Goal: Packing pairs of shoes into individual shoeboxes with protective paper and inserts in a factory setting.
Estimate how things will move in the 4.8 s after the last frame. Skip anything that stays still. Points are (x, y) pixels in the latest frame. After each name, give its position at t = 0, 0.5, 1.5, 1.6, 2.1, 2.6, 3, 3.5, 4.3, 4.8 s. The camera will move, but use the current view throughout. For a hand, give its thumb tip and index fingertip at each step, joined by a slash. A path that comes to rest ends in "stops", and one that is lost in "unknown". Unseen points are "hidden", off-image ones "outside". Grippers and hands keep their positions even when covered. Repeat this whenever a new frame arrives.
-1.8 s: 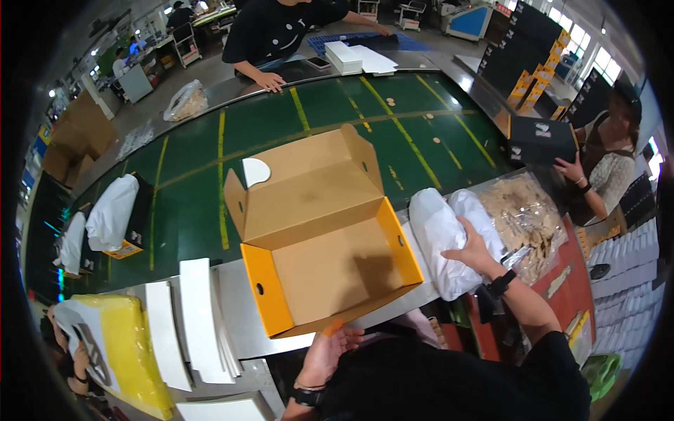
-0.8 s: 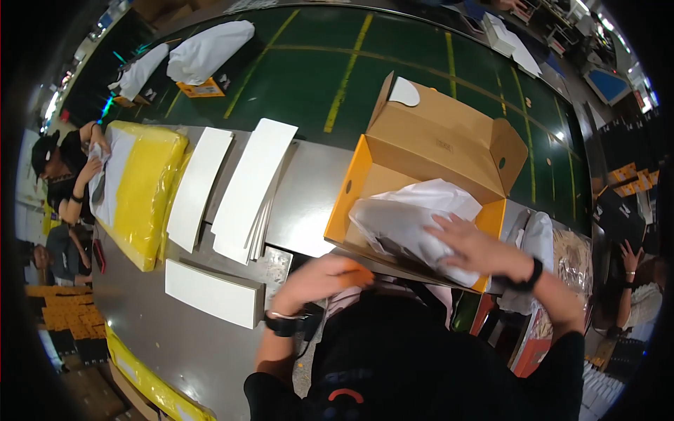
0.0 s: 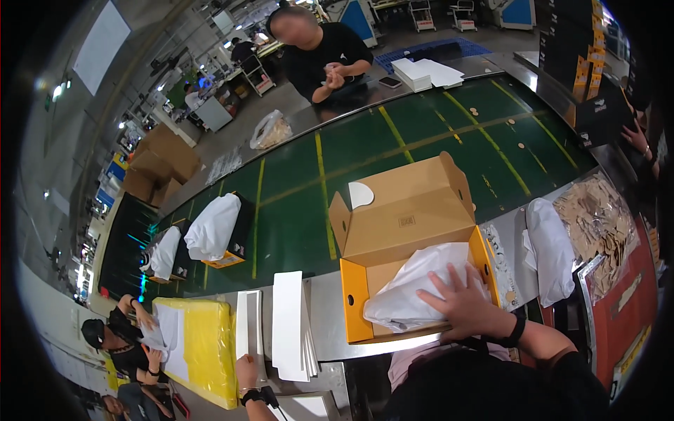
black and orange shoebox: (411, 253) (411, 253) (411, 253) (411, 253) (411, 253) (411, 253) (411, 253) (411, 253) (422, 261) (430, 254)
shoe wrapped in white paper: (421, 289) (427, 297) (460, 306) (460, 306) (460, 306) (460, 306) (441, 308) (457, 301) stops
shoe wrapped in white paper: (550, 250) (550, 250) (546, 248) (547, 250) (532, 248) (431, 232) (425, 264) stops
white cardboard insert strip: (249, 332) (218, 289) (432, 271) (433, 269) (449, 265) (445, 274) (451, 274) (473, 272) stops
left hand: (255, 358)/(252, 360) (237, 320)/(238, 328) (399, 297)/(396, 297) (401, 299)/(398, 298) (438, 295)/(425, 247) (415, 297)/(389, 236) (394, 306)/(419, 260) (386, 304)/(387, 268) (373, 305)/(354, 289) (387, 308)/(369, 287)
right hand: (444, 337)/(422, 295) (433, 329)/(410, 299) (540, 268)/(554, 228) (541, 260)/(559, 221) (543, 251)/(541, 227) (414, 294)/(413, 245) (429, 329)/(421, 304) (552, 264)/(556, 248) (590, 224)/(596, 209) (595, 230)/(596, 208)

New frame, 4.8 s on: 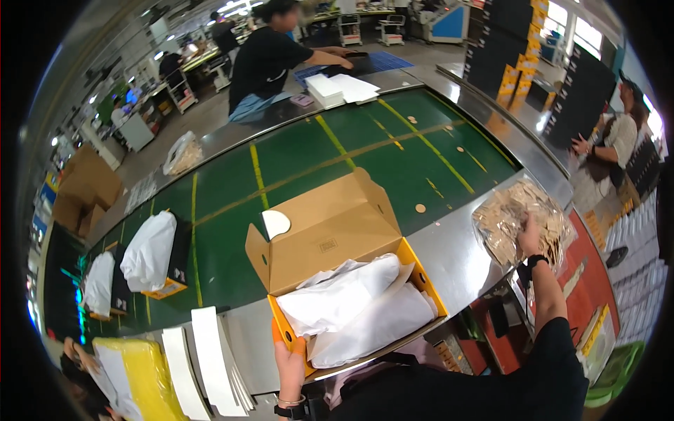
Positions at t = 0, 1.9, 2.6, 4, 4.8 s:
black and orange shoebox: (342, 279) (359, 314) (349, 314) (352, 279) (338, 280)
left hand: (303, 340)/(281, 318) (294, 356)/(287, 342) (298, 341)/(288, 327) (279, 268)/(254, 289) (239, 318)/(243, 317)
right hand: (525, 232)/(524, 211) (422, 306)/(413, 281) (398, 311)/(390, 282) (428, 222)/(414, 204) (424, 236)/(422, 208)

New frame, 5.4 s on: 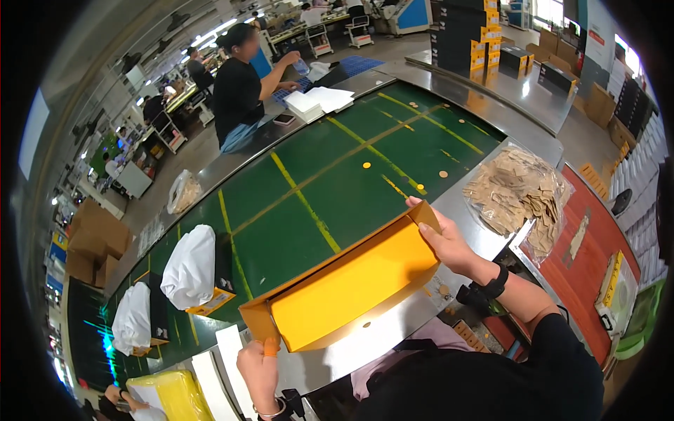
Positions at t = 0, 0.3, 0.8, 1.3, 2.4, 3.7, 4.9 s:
black and orange shoebox: (348, 282) (350, 283) (361, 282) (357, 283) (364, 286) (511, 93) (511, 93)
black and orange shoebox: (216, 282) (216, 282) (216, 282) (216, 282) (216, 282) (216, 282) (298, 320)
left hand: (272, 339)/(274, 350) (275, 338)/(275, 351) (274, 339)/(274, 350) (277, 342)/(275, 354) (278, 346)/(276, 333) (270, 315)/(256, 305) (294, 353)/(312, 335)

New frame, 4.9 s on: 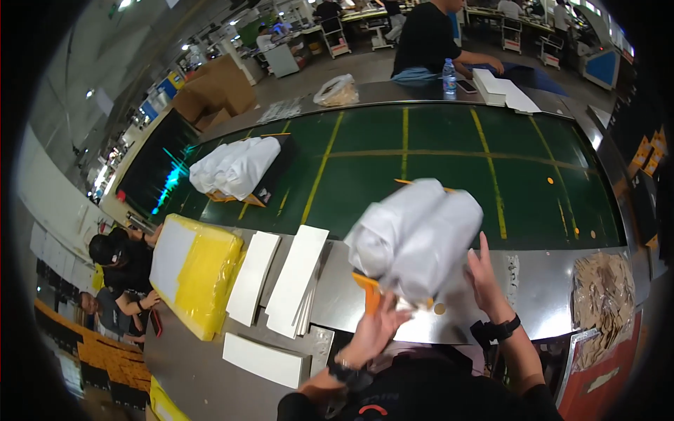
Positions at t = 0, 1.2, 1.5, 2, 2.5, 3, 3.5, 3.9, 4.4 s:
black and orange shoebox: (405, 268) (444, 266) (453, 262) (440, 265) (494, 266) (465, 197) (498, 188) (441, 254) (433, 261)
shoe wrapped in white paper: (390, 223) (545, 293) (546, 294) (546, 294) (546, 294) (546, 294) (546, 294) (534, 288) (536, 279)
left hand: (369, 292)/(393, 288) (429, 262)/(425, 241) (396, 287)/(399, 279) (360, 213)/(386, 212) (397, 251)/(387, 226) (390, 202)/(387, 185) (435, 250)/(437, 240) (412, 320)/(427, 333) (417, 323)/(433, 339)
right hand: (468, 254)/(475, 238) (495, 317)/(516, 284) (447, 309)/(461, 272) (463, 294)/(463, 242) (590, 277)/(587, 262) (558, 282)/(562, 259) (559, 229)/(591, 186) (533, 287)/(548, 256) (542, 288)/(552, 257)

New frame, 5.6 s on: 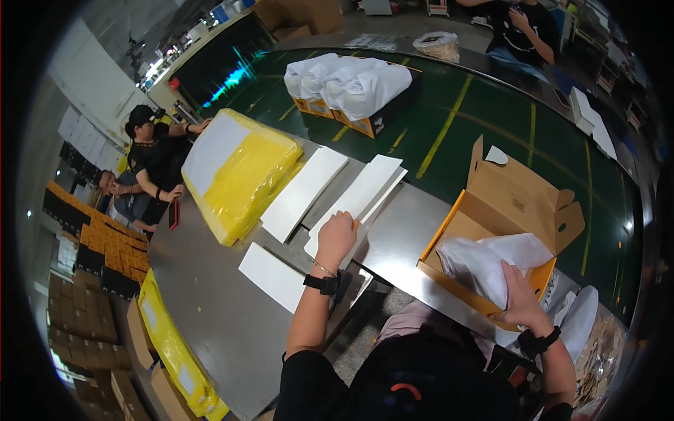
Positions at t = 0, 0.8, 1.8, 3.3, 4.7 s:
shoe wrapped in white paper: (490, 263) (498, 309) stops
shoe wrapped in white paper: (577, 321) (569, 326) (575, 278) (521, 270) (513, 267)
white cardboard insert strip: (356, 202) (495, 265) hidden (500, 282) hidden
left hand: (358, 225)/(348, 227) (467, 268)/(470, 266) (540, 322)/(559, 254) (456, 272)/(495, 263) (472, 274)/(474, 239)
right hand: (494, 320)/(507, 263) (547, 336)/(569, 306) (574, 303)/(597, 277) (576, 359)/(582, 350) (592, 308)/(595, 301)

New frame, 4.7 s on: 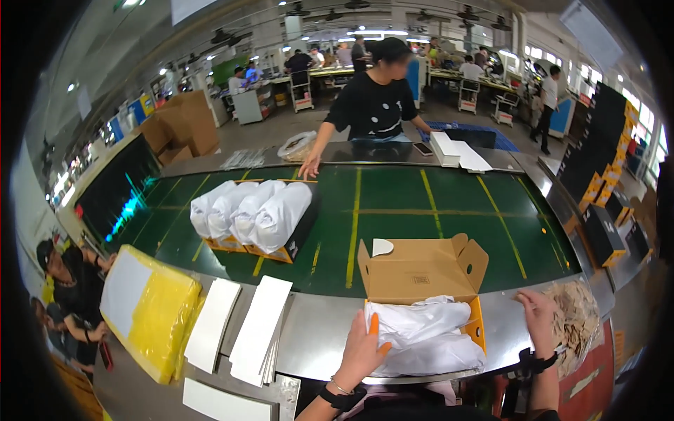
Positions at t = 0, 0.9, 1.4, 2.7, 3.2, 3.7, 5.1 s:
black and orange shoebox: (423, 310) (436, 306) (427, 307) (421, 335) (410, 337) (407, 344) (424, 318)
small brown desiccant packet: (520, 298) (420, 324) (420, 324) hidden hidden hidden hidden
left hand: (386, 342)/(373, 314) (393, 341)/(387, 322) (371, 306)/(326, 286) (387, 348)/(386, 324) (378, 305)/(370, 276) (341, 335)/(349, 334) (363, 304)/(340, 312)
right hand: (522, 300)/(522, 293) (503, 266)/(482, 275) (508, 270)/(503, 254) (455, 351)/(455, 326) (467, 336)/(470, 307) (469, 346)/(472, 329) (507, 300)/(499, 289)

